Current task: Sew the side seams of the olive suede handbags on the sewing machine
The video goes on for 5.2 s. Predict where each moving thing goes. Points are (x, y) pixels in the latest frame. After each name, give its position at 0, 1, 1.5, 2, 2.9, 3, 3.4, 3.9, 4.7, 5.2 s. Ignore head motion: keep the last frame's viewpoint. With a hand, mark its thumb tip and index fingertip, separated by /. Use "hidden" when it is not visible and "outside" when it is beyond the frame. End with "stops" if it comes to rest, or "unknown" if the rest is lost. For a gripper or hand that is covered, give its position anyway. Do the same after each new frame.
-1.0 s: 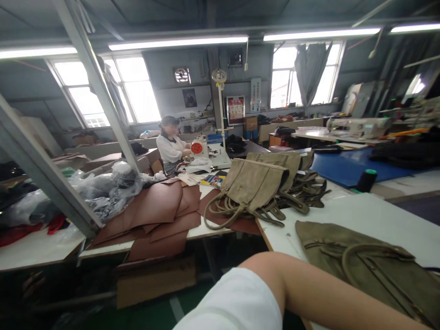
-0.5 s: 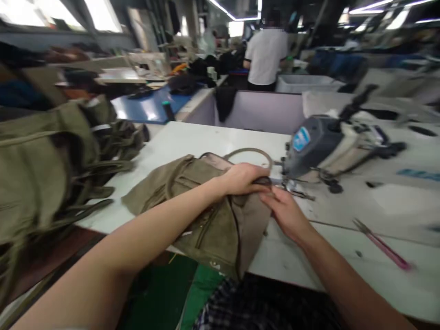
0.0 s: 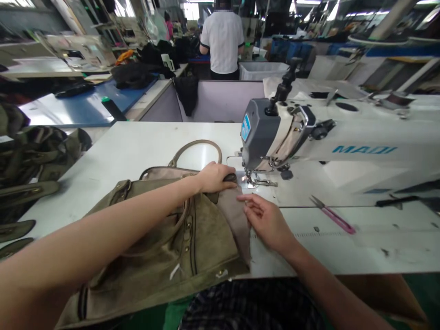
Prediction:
olive suede handbag: (168, 238) (192, 221) (188, 221) (187, 222) (169, 238) (171, 236) (176, 233) (181, 222) (190, 190) (194, 199)
left hand: (235, 187)/(231, 180) (242, 173)/(238, 168) (244, 175)/(242, 171) (243, 174)/(243, 168) (227, 250)/(235, 247) (227, 250)/(244, 240) (224, 217)/(233, 209) (248, 237)/(254, 221) (240, 189)/(235, 187) (243, 264)/(244, 263)
right hand: (245, 211)/(237, 199) (261, 202)/(244, 198) (262, 208)/(244, 200) (260, 204)/(243, 198) (268, 290)/(239, 272) (265, 284)/(238, 272) (259, 283)/(240, 278) (262, 265)/(248, 265) (258, 208)/(245, 204) (261, 211)/(240, 207)

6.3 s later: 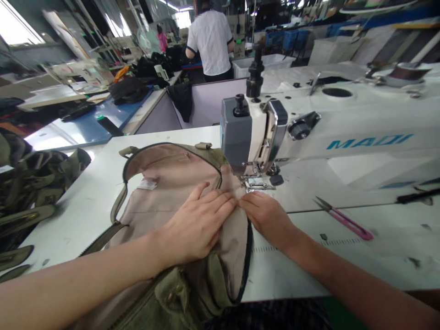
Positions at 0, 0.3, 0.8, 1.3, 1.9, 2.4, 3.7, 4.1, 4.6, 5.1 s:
olive suede handbag: (175, 234) (172, 234) (177, 234) (178, 228) (172, 213) (180, 247) (173, 243) (172, 246) (178, 228) (181, 200)
left hand: (218, 224)/(238, 201) (210, 228)/(236, 204) (214, 229)/(241, 208) (212, 224)/(239, 202) (227, 206)/(222, 212) (214, 303)/(242, 269) (202, 298)/(241, 250) (212, 308)/(236, 253) (220, 264)/(241, 231) (227, 233)/(244, 223)
right hand: (244, 204)/(236, 207) (245, 208)/(237, 212) (255, 234)/(238, 228) (252, 231)/(239, 227) (255, 214)/(235, 212) (262, 277)/(249, 286) (244, 288)/(237, 295) (265, 290)/(247, 294) (258, 252)/(244, 258) (259, 233)/(241, 226)

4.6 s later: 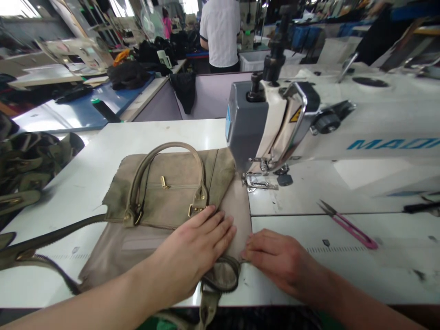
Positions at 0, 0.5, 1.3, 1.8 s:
olive suede handbag: (172, 225) (177, 195) (184, 165) (177, 161)
left hand: (215, 266)/(240, 232) (225, 234)/(244, 224) (226, 189)/(241, 184) (188, 190)/(208, 176)
right hand: (258, 256)/(242, 261) (259, 235)/(240, 226) (254, 217)/(241, 198) (255, 218)/(242, 200)

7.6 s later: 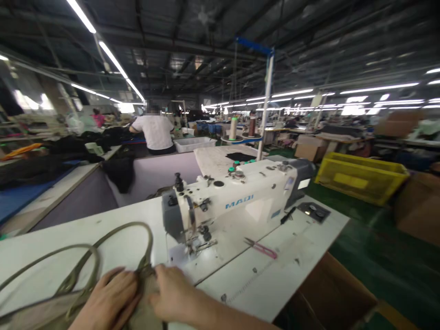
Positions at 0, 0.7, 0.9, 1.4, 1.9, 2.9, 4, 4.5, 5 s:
olive suede handbag: (82, 307) outside outside outside outside outside outside outside outside
right hand: (150, 301)/(151, 279) outside outside outside outside (195, 322)/outside (206, 302)/(189, 306) (201, 306)/(184, 300) outside

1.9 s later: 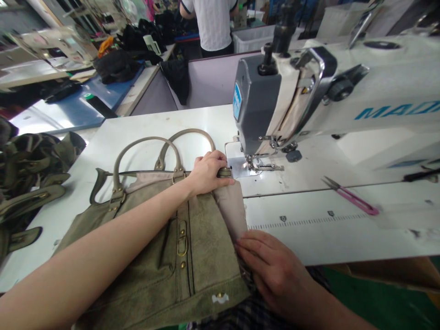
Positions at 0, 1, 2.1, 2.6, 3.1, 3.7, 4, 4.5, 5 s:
olive suede handbag: (158, 247) (178, 215) (180, 207) (175, 205) (170, 242) (171, 252) (177, 259) (178, 258) (185, 243)
left hand: (232, 181)/(227, 172) (243, 163)/(241, 156) unknown
right hand: (253, 266)/(233, 251) (256, 226)/(245, 225) (265, 215)/(247, 209) (257, 213)/(241, 202) (263, 271)/(242, 262) (262, 286)/(241, 282) (263, 286)/(246, 275) (267, 281)/(246, 269) (282, 268)/(260, 262)

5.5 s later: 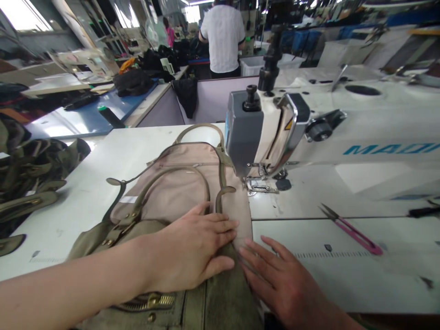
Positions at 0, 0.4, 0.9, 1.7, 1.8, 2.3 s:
olive suede handbag: (168, 243) (177, 215) (183, 204) (181, 230) (179, 233) (177, 239)
left hand: (234, 260)/(242, 236) (234, 229)/(241, 213) (231, 214)/(241, 205) (221, 268)/(239, 259) (214, 248)/(235, 242) unknown
right hand: (259, 278)/(239, 267) (251, 248)/(238, 238) (255, 232)/(239, 227) (248, 260)/(229, 256) (245, 283)/(229, 272) (258, 270)/(244, 274)

